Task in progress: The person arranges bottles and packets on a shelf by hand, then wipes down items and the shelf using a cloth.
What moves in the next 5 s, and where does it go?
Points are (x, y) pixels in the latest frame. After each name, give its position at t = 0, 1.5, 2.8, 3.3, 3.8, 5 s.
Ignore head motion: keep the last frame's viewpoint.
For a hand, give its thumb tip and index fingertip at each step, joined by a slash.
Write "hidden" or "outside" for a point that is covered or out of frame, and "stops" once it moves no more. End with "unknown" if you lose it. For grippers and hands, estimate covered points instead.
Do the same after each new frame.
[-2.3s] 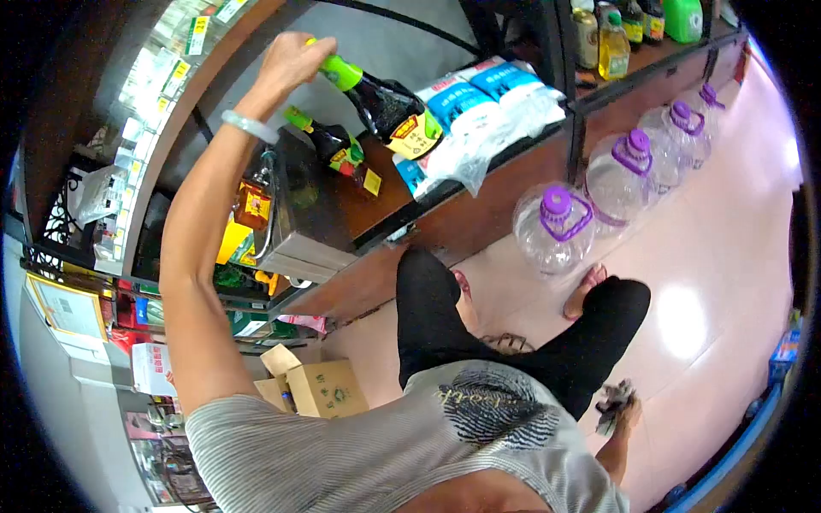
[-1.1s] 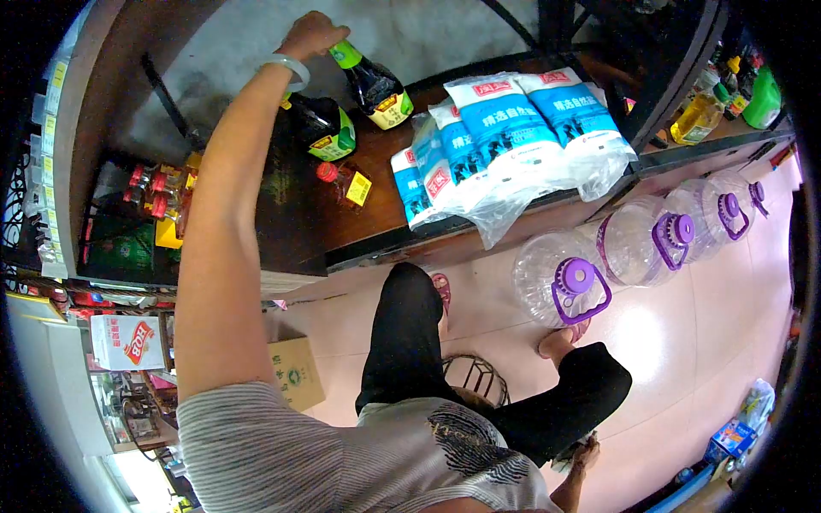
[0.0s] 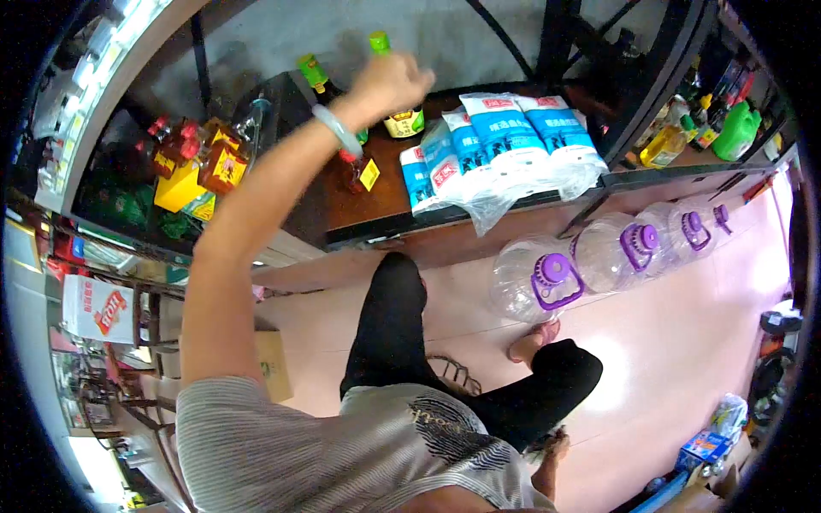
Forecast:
dark sauce bottle with yellow label: (402, 115) (395, 86) (397, 95) stops
blue and white salt packet: (416, 178) (416, 178) (416, 178) (416, 178) (414, 173) (396, 210)
gray wiping cloth: (543, 445) (545, 447) (515, 410) (514, 414) (514, 419) (515, 396)
left hand: (432, 80)/(407, 86) (425, 111)/(382, 115) (351, 304)/(356, 301) (408, 209)/(394, 204) (421, 190)/(412, 207) (381, 216)/(372, 218)
right hand: (553, 431)/(556, 431) (561, 437)/(555, 435) (510, 409)/(514, 401) (507, 406)/(508, 400) (516, 421)/(518, 417) (521, 399)/(521, 395)

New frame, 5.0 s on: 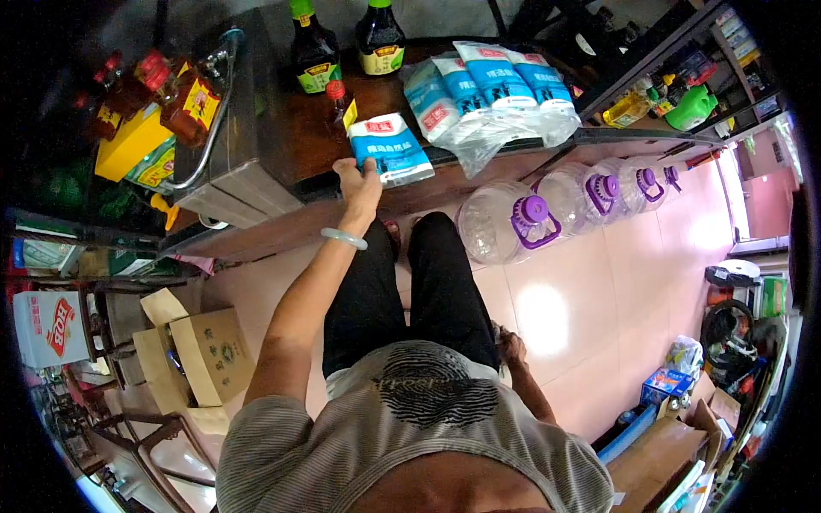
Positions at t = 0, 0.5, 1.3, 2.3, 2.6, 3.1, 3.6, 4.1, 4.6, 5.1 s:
blue and white salt packet: (390, 150) (508, 133) (558, 83) (530, 74) stops
gray wiping cloth: (496, 339) (496, 356) (507, 359) (637, 229) (535, 66) (564, 123) (532, 269) (504, 342) hidden hidden
left hand: (369, 158)/(356, 161) (459, 132)/(446, 127) (544, 102)/(531, 64) (530, 114)/(529, 68) (528, 114)/(528, 77) (522, 107)/(518, 67) (451, 157)/(452, 149) (347, 103)/(317, 93) (332, 91)/(339, 77) (351, 72)/(330, 84)
right hand: (503, 341)/(502, 337) (503, 355)/(500, 351) (518, 350)/(516, 352) (645, 245)/(647, 231) (550, 90)/(546, 74) (586, 146)/(582, 135) (513, 386)/(518, 379) (506, 343)/(508, 341) (499, 369)/(502, 368) (499, 362)/(500, 362)

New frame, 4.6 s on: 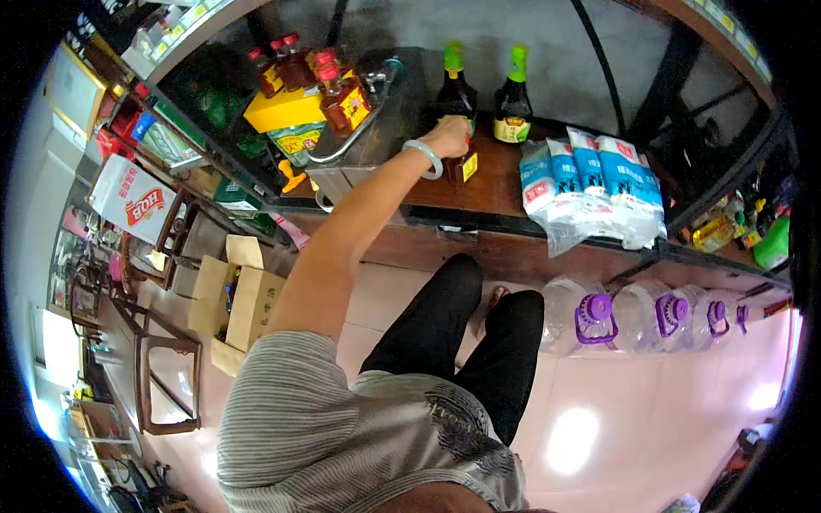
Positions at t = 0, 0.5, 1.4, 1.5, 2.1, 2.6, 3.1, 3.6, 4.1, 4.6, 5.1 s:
gray wiping cloth: hidden hidden (574, 368) (536, 314) (493, 159) (530, 298) (566, 454) (569, 440) (569, 439) (565, 442) (562, 437)
small red-capped oil bottle: (462, 162) (471, 154) (457, 149) (453, 149) (459, 147) (479, 152) (500, 150) stops
left hand: (460, 142)/(469, 132) (480, 131)/(461, 135) (460, 123)/(455, 117) (456, 120)/(449, 115) (457, 123)/(450, 117) (481, 130)/(471, 123) (497, 130)/(505, 123) (501, 125)/(494, 121) (516, 125)/(493, 117) (512, 123)/(498, 120) (517, 126)/(488, 121)
right hand: (505, 452)/(508, 453) (508, 444)/(509, 446) (586, 390)/(590, 364) (566, 325)/(562, 293) (491, 168)/(492, 163) (555, 294)/(545, 269) (587, 450)/(577, 455) (590, 435)/(581, 440) (590, 432)/(580, 441) (583, 437)/(576, 442) (579, 429)/(573, 433)

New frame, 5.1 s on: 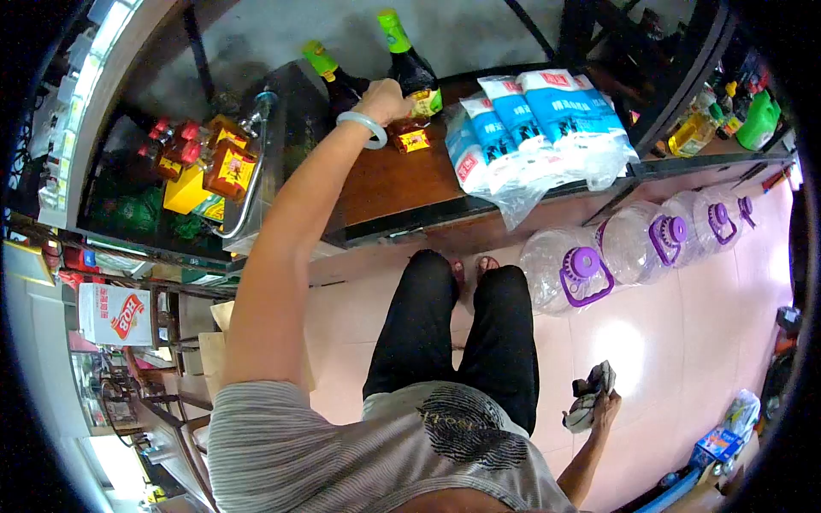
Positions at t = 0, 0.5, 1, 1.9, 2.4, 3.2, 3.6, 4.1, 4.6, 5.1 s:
dark sauce bottle with yellow label: (414, 78) (414, 78) (415, 79) (444, 68) stops
dark sauce bottle with green label: (341, 91) (341, 91) (341, 91) (341, 91) (348, 102) (375, 85) stops
gray wiping cloth: (589, 398) (584, 398) (567, 420) (566, 402) (558, 399) (563, 397) (559, 402) (554, 396) (551, 401) (546, 404)
small red-capped oil bottle: (226, 168) (226, 168) (226, 168) (226, 168) (226, 168) (226, 168) (226, 168) (226, 168) (223, 167) (312, 123)
left hand: (418, 101)/(386, 108) (387, 62)/(372, 69) (420, 52)/(391, 59) (452, 39)/(428, 39) (339, 62)/(296, 81) (375, 58)/(356, 66) (375, 51)/(352, 64) (349, 138)/(314, 93) (209, 146)/(194, 145) (295, 97)/(277, 87)
right hand: (604, 386)/(599, 390) (600, 392)/(600, 389) (575, 415)/(580, 411) (577, 394)/(578, 393) (562, 391)/(567, 389) (573, 390)/(574, 390) (562, 393)/(567, 389) (549, 395)/(557, 392) (552, 397)/(557, 393) (557, 400)/(556, 395)

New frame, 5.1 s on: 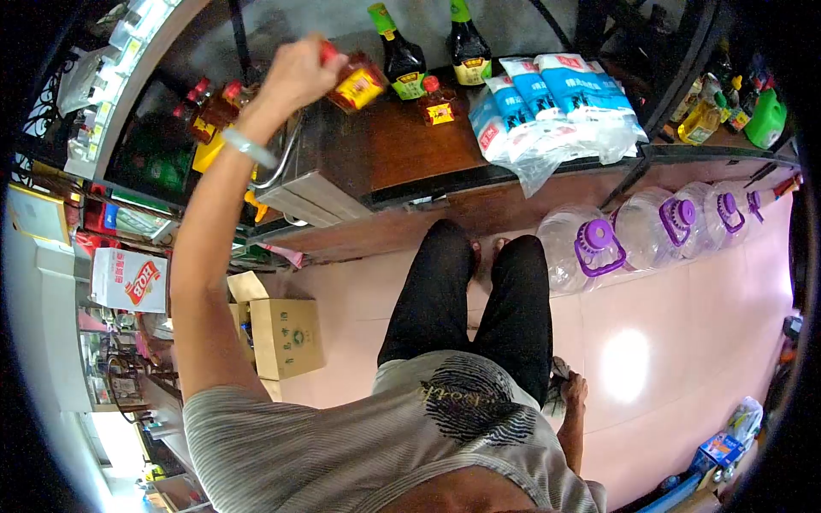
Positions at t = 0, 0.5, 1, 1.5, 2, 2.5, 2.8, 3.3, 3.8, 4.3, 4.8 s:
small red-capped oil bottle: (354, 81) (393, 115) (395, 118) (395, 118) (389, 110) stops
small red-capped oil bottle: (244, 99) (244, 99) (244, 99) (244, 99) (244, 99) (258, 102) (314, 57) (441, 125) (443, 121) stops
left hand: (340, 58)/(323, 49) (393, 97)/(381, 88) (393, 102)/(382, 97) (393, 102)/(381, 92) (304, 44)/(278, 40) (245, 80)/(227, 86) (304, 27)/(284, 22) (442, 108)/(433, 94) (445, 105)/(435, 89) (447, 100)/(438, 86) (451, 111)/(421, 88)

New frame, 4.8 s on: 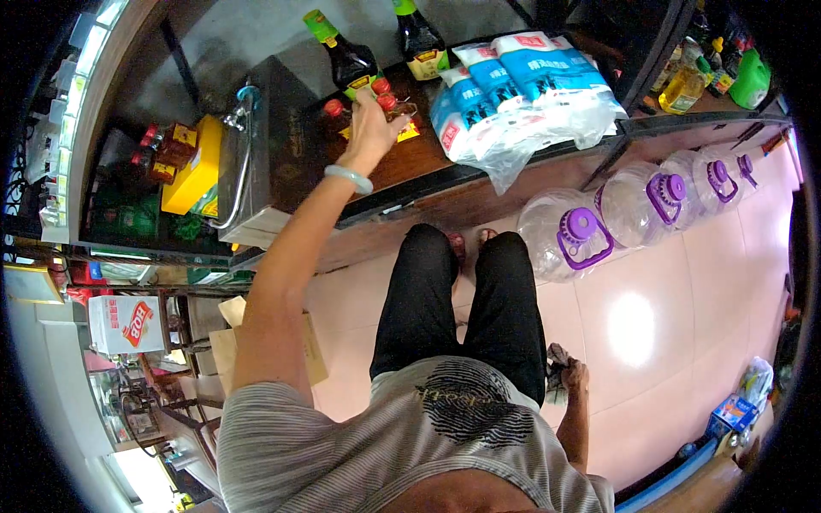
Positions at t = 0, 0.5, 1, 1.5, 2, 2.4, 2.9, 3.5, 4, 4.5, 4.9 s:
small red-capped oil bottle: (176, 141) (176, 141) (176, 141) (176, 141) (176, 141) (175, 139) (174, 123) (356, 148) (357, 141) stops
left hand: (406, 114)/(370, 94) (415, 128)/(415, 132) (410, 127)/(409, 126) (404, 157)/(408, 161) (165, 174)/(166, 171) (183, 136)/(160, 154) (182, 128)/(162, 134) (356, 154)/(336, 148) (357, 155)/(333, 155) (370, 143)/(344, 147) (376, 142)/(338, 151)
right hand: (565, 367)/(564, 360) (554, 362)/(564, 357) (568, 361)/(566, 357) (567, 363)/(566, 357) (559, 356)/(565, 354) (555, 344)/(559, 350) (557, 355)/(561, 358) (562, 364)/(561, 362) stops

